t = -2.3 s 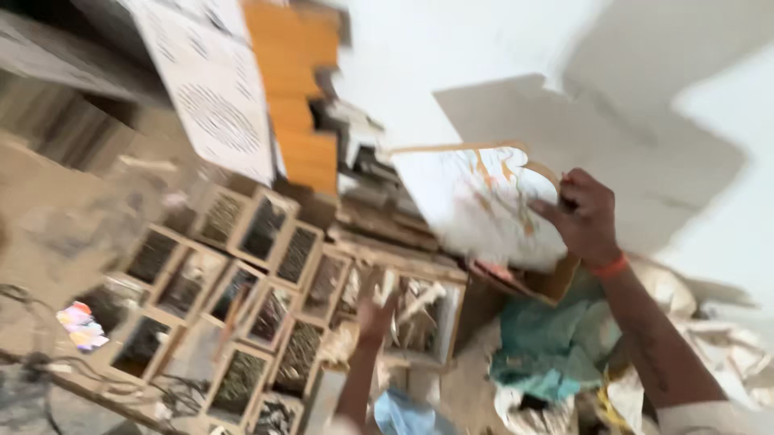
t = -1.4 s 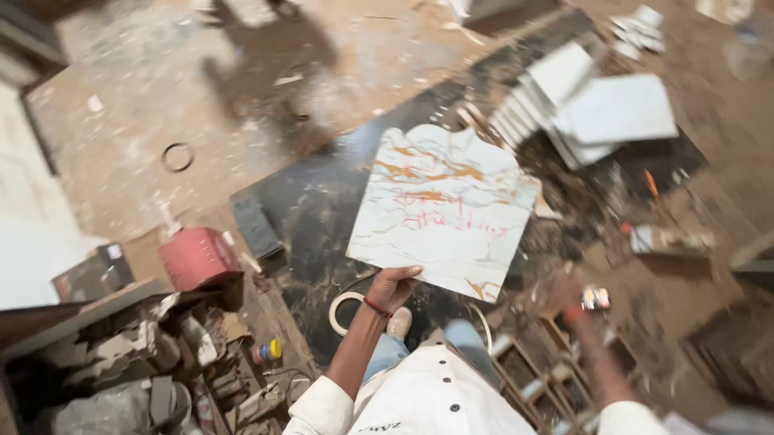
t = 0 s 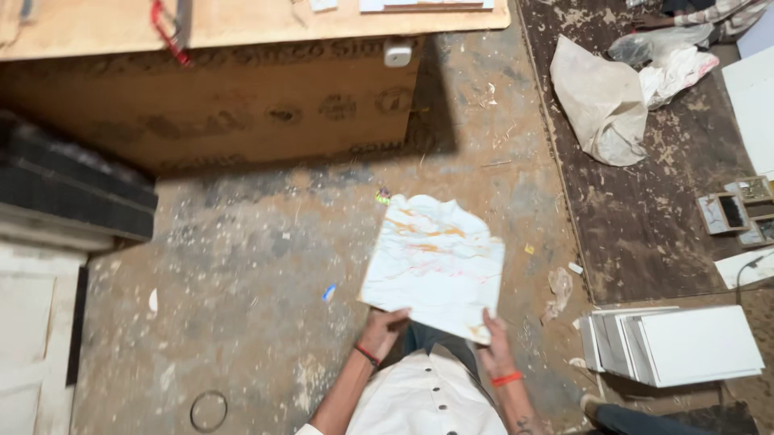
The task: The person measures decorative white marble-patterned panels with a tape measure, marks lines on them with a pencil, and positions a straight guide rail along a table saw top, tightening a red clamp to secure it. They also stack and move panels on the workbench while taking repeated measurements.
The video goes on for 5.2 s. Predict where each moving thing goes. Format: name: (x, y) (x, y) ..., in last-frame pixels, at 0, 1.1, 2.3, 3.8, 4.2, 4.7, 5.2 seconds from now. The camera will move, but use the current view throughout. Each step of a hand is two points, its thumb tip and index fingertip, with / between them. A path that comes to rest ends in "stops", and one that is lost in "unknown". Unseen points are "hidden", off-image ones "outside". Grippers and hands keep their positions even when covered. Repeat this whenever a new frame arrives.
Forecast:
arch-topped marble panel with red writing: (435, 266) (472, 5) outside (424, 4) outside outside outside
narrow gold-veined marble strip: hidden (401, 22) (421, 27) (425, 31) (422, 24) stops
left hand: (404, 311)/(402, 298) (495, 32)/(485, 40) (440, 35)/(427, 50) (456, 43)/(445, 59) (449, 39)/(439, 52) (430, 39)/(426, 58) (415, 44)/(411, 56)
right hand: (484, 307)/(474, 302) outside outside outside outside outside outside

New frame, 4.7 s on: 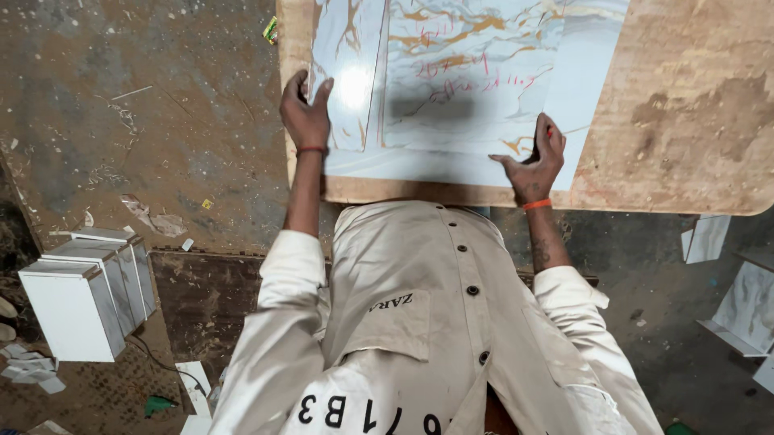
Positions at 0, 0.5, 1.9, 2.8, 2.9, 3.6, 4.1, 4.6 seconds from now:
narrow gold-veined marble strip: (347, 66) (308, 35) hidden hidden hidden outside stops
left hand: (331, 74)/(300, 61) (269, 17)/(254, 9) outside (388, 111)/(387, 73) stops
right hand: (492, 156)/(542, 113) (493, 146)/(543, 103) (488, 177)/(531, 139) (492, 142)/(542, 102) (492, 142)/(542, 101) (519, 144)/(538, 114) stops

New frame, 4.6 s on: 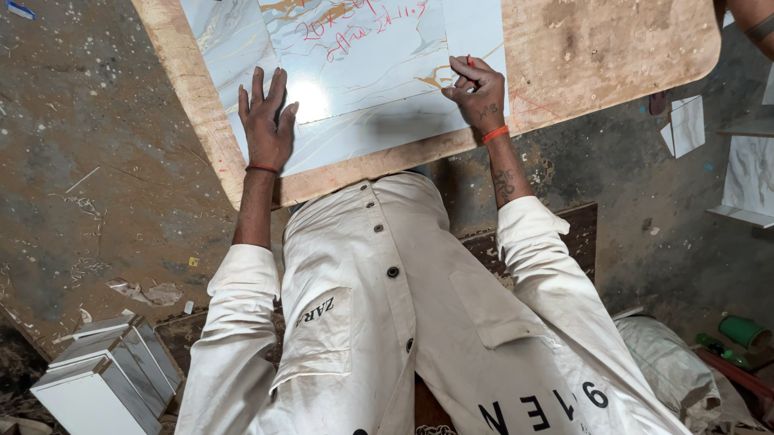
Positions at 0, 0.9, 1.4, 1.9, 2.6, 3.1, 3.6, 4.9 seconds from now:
red pencil: (469, 60) (473, 67) (477, 68) hidden hidden hidden hidden (412, 220)
left hand: (296, 105)/(283, 72) (298, 106)/(283, 72) (303, 114)/(292, 82) (277, 112)/(259, 92) outside outside outside outside
right hand: (445, 93)/(450, 60) (449, 89)/(453, 67) (453, 89)/(457, 67) (493, 84)/(494, 65) (490, 60)/(481, 51) (515, 49)/(508, 36) (395, 184)/(408, 170) (401, 200)/(401, 211)

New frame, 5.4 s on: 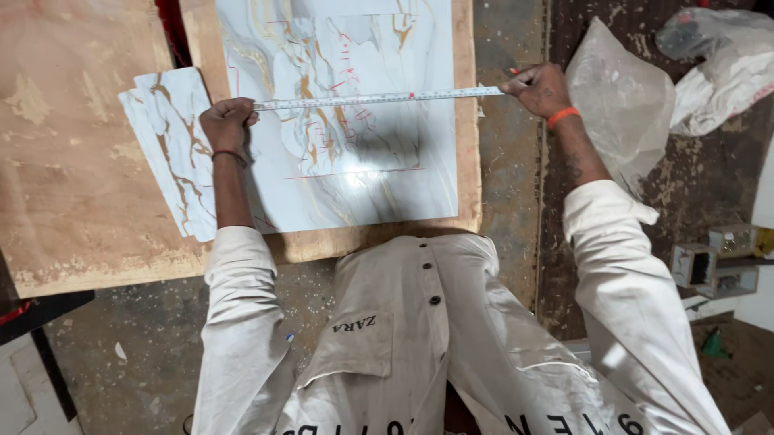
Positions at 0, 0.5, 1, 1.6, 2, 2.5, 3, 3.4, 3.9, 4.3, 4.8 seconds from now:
yellow tape measure: (239, 110) (249, 105) (251, 103) (250, 96) stops
red pencil: (514, 71) (530, 61) stops
left hand: (249, 91)/(252, 90) (264, 89)/(263, 86) (262, 89)/(263, 85) (260, 82)/(262, 80) (262, 82)/(261, 78) (263, 78)/(263, 72) (262, 81)/(260, 80) stops
right hand: (491, 81)/(505, 80) (508, 69)/(515, 69) stops

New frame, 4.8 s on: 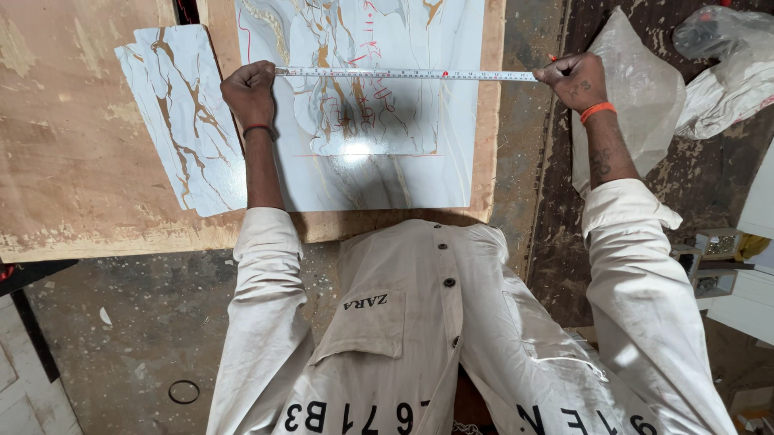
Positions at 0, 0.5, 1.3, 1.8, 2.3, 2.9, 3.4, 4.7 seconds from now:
arch-topped marble panel with red writing: (366, 77) (366, 77) (366, 77) (366, 77) (366, 77) (368, 79) (355, 77) (360, 125)
yellow tape measure: (261, 74) (337, 173) (354, 245) (287, 217) (283, 228) hidden hidden (331, 212)
red pencil: (553, 58) (511, 108) (451, 179) (435, 74) outside outside outside hidden
left hand: (271, 62)/(268, 59) (345, 171)/(348, 161) (360, 225)/(341, 227) (290, 206)/(252, 216) (266, 217)/(255, 247) (401, 154)/(392, 154) (403, 151)/(397, 148) (320, 211)/(330, 195)
right hand: (526, 65)/(534, 66) (453, 196)/(446, 170) (465, 202)/(447, 190) (504, 134)/(490, 128) outside outside outside (451, 196)/(440, 188)

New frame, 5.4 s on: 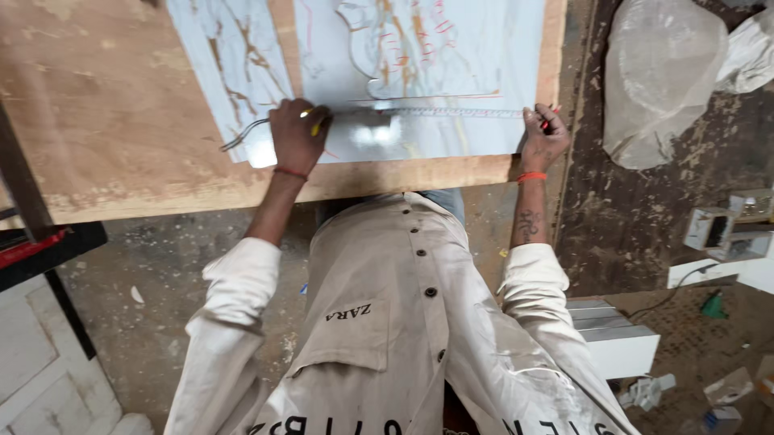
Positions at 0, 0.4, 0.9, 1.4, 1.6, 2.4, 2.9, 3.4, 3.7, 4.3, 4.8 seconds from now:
arch-topped marble panel with red writing: (429, 39) (429, 39) (429, 39) (429, 39) (429, 39) (429, 39) (421, 33) (460, 34) (460, 34) (460, 34) hidden
red pencil: (544, 124) (549, 108) (549, 104) (548, 100) (548, 100) (464, 79) (406, 65) (400, 88) stops
left hand: (326, 119)/(324, 112) (331, 112)/(329, 102) (331, 113)/(331, 103) (327, 114)/(331, 101) (326, 116)/(330, 102) (327, 119)/(332, 103) (325, 120)/(334, 100) stops
right hand: (525, 99)/(537, 93) (530, 89)/(537, 88) (529, 84)/(532, 90) (528, 76)/(530, 95) (527, 74)/(530, 95) (450, 100)/(439, 99) (401, 33)/(399, 57) (383, 82)/(380, 87) (384, 83)/(381, 89) (379, 83)/(378, 87) (384, 80)/(381, 82)

